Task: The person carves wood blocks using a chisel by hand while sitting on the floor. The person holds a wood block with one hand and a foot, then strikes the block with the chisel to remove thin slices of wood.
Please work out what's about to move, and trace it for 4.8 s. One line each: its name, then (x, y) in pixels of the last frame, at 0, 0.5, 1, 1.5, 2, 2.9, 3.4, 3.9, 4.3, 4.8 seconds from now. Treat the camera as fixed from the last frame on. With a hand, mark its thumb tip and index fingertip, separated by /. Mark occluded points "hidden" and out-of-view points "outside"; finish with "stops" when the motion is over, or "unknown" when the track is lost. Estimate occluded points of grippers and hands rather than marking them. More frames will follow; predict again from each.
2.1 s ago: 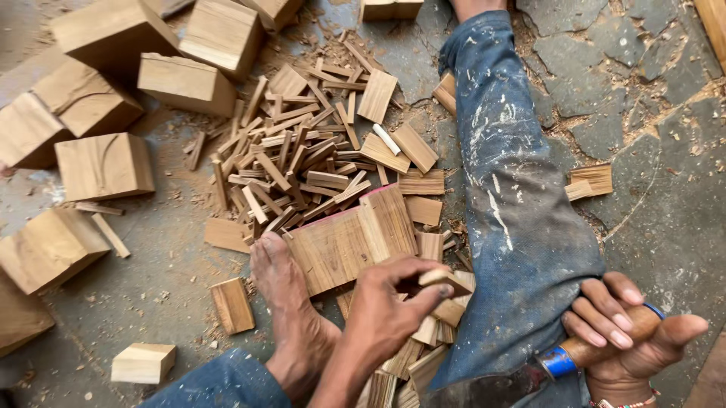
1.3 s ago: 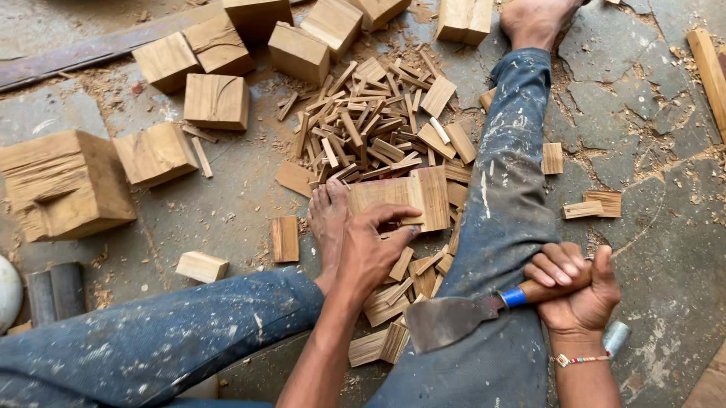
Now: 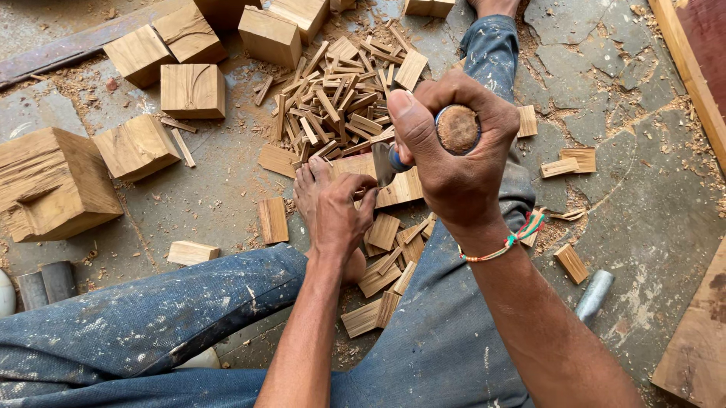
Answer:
wide chisel with wooden handle and blue band: (399, 156) (396, 160) (389, 157) (405, 152) (380, 147) (374, 150) (368, 151) (360, 156) (354, 160) (372, 157)
small flat wood piece: (363, 195) (367, 191) (366, 190) (359, 196) (357, 191) (353, 183) (347, 185) (347, 181) (344, 183) hidden
left hand: (375, 195)/(369, 182) (373, 193)/(371, 183) (374, 191)/(370, 181) (371, 191)/(369, 182) (360, 185)/(357, 179) (355, 183)/(354, 171) (353, 180)/(354, 173) (350, 178)/(349, 169) (346, 178)/(346, 171) (341, 176)/(339, 166)
right hand: (399, 101)/(412, 136) (385, 99)/(401, 130) (381, 109)/(400, 142) (378, 110)/(393, 138) (353, 102)/(372, 128) (354, 116)/(363, 131) (353, 111)/(373, 136) (343, 101)/(357, 123) (338, 103)/(359, 128) (341, 124)/(362, 131)

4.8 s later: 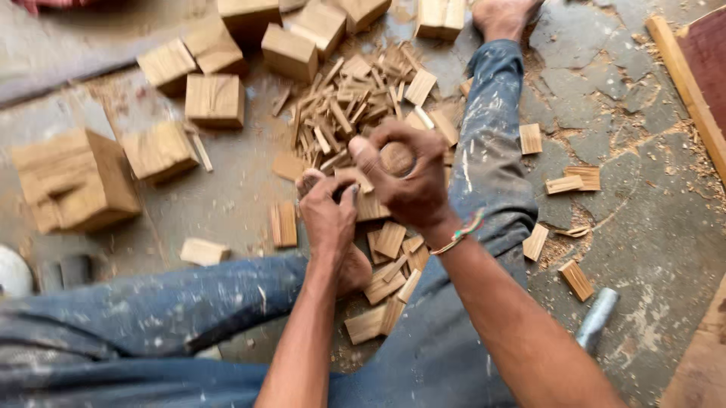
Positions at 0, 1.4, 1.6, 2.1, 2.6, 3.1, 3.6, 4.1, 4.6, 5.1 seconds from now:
wide chisel with wooden handle and blue band: (383, 170) (377, 153) (370, 161) (369, 164) (408, 147) (374, 143) (378, 154) (374, 166) (400, 154) (400, 161)
left hand: (354, 189)/(353, 179) (369, 197)/(367, 189) (367, 199)/(364, 191) (367, 200)/(364, 192) (368, 182)/(368, 176) (362, 183)/(360, 174) (370, 190)/(366, 185) (370, 196)/(365, 189) (371, 191)/(368, 186) (366, 183)/(364, 173)
right hand: (356, 139)/(375, 146) (369, 91)/(388, 121) (354, 103)/(375, 132) (357, 111)/(375, 136) (367, 119)/(385, 134) (352, 88)/(375, 121) (378, 96)/(403, 132) (374, 114)/(392, 146) (379, 107)/(396, 137) (362, 114)/(381, 135)

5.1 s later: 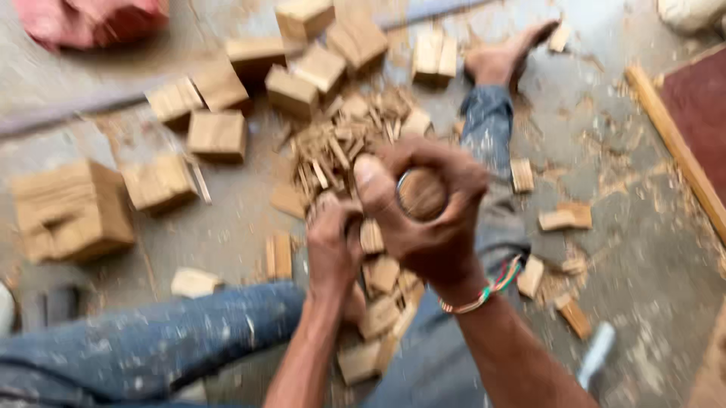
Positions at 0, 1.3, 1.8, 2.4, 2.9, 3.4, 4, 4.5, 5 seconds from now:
wide chisel with wooden handle and blue band: (395, 210) (381, 201) (376, 213) (371, 216) (417, 222) (415, 222) (411, 208) (399, 213) (397, 212)
left hand: (362, 223)/(360, 213) (364, 221)/(364, 217) (361, 231)/(357, 224) (357, 231)/(351, 225) (363, 234)/(361, 224) (372, 239)/(372, 222) (376, 236)/(374, 230) stops
right hand: (358, 165)/(376, 184) (360, 170)/(378, 189) (369, 161)/(383, 184) (354, 185)/(363, 200) (436, 176)/(446, 196) (427, 179)/(437, 199) (437, 159)/(451, 193) (412, 158)/(427, 193) (406, 160)/(419, 192)

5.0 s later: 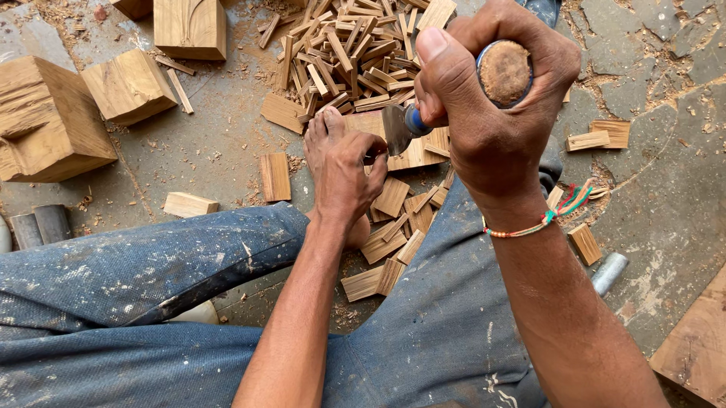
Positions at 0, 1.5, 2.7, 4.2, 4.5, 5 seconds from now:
wide chisel with wooden handle and blue band: (415, 119) (411, 142) (508, 237) (510, 231) stops
small flat wood piece: (375, 156) hidden (363, 9) hidden hidden hidden
thin wood stick: (437, 151) (437, 151) (437, 151) (441, 151) (331, 22) hidden
left hand: (382, 159)/(377, 147) (359, 141)/(356, 132) (373, 120)/(353, 109) (420, 157)/(425, 152) (387, 108)/(343, 67) (392, 195)/(384, 183)
right hand: (433, 37)/(448, 90) (445, 57)/(460, 52) (583, 184)/(585, 211) (584, 177)/(585, 204) stops

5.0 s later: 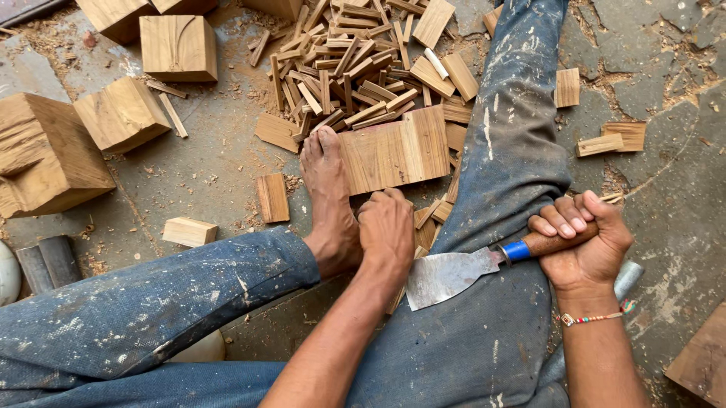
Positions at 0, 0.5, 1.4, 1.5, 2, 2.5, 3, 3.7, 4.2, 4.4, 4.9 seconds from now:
wide chisel with wooden handle and blue band: (515, 250) (515, 250) (515, 251) (515, 250) (513, 246) (432, 155) (393, 164) (396, 149) (375, 155) (382, 148) (402, 146)
small rectangular wood tile: (405, 214) (419, 213) (403, 202) (401, 201) (387, 168) (382, 171) (379, 171) (380, 171) (361, 180) (357, 171) (364, 164)
left hand: (392, 213)/(384, 200) (409, 231)/(400, 213) (394, 203)/(395, 191) (395, 201)/(396, 181) (384, 172)/(386, 163) (385, 174)/(382, 162) (384, 174)/(382, 163) (386, 175)/(381, 161) (374, 169)/(368, 159) (375, 158)/(373, 148) (371, 162)/(367, 154)
right hand: (593, 195)/(594, 225) (594, 193)/(591, 223) (593, 194)/(593, 224) (593, 195)/(593, 223) (607, 182)/(604, 213) (479, 75)/(487, 118) (401, 88)/(428, 134) (390, 45)/(408, 74) (372, 82)/(413, 68) (373, 92)/(392, 109) (442, 64)/(461, 97)

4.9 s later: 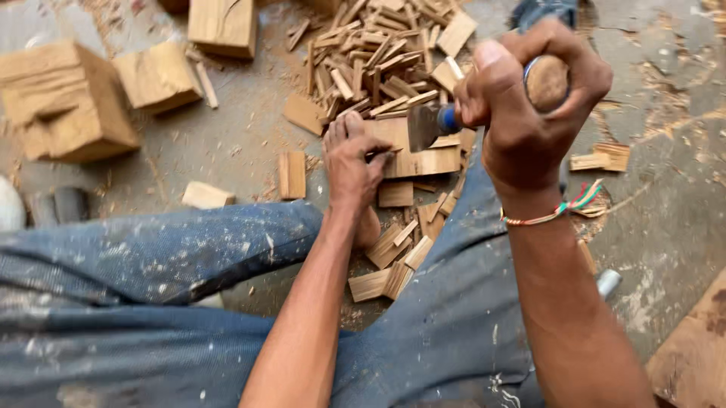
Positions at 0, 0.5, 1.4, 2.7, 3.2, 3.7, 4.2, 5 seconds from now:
wide chisel with wooden handle and blue band: (449, 118) (423, 118) (454, 112) (426, 128) (430, 132) (426, 119) (417, 121) (407, 145)
left hand: (390, 154)/(387, 145) (391, 155)/(392, 148) (403, 149)/(402, 140) (392, 154)/(389, 147) (377, 153)/(384, 144) (383, 155)/(387, 147) (385, 156)/(385, 147) (374, 152)/(364, 119)
right hand: (496, 50)/(507, 79) (441, 50)/(463, 93) (483, 58)/(499, 64) (443, 71)/(453, 74) (443, 74)/(465, 76) (454, 55)/(461, 92) (418, 51)/(427, 90) (413, 86)/(423, 105)

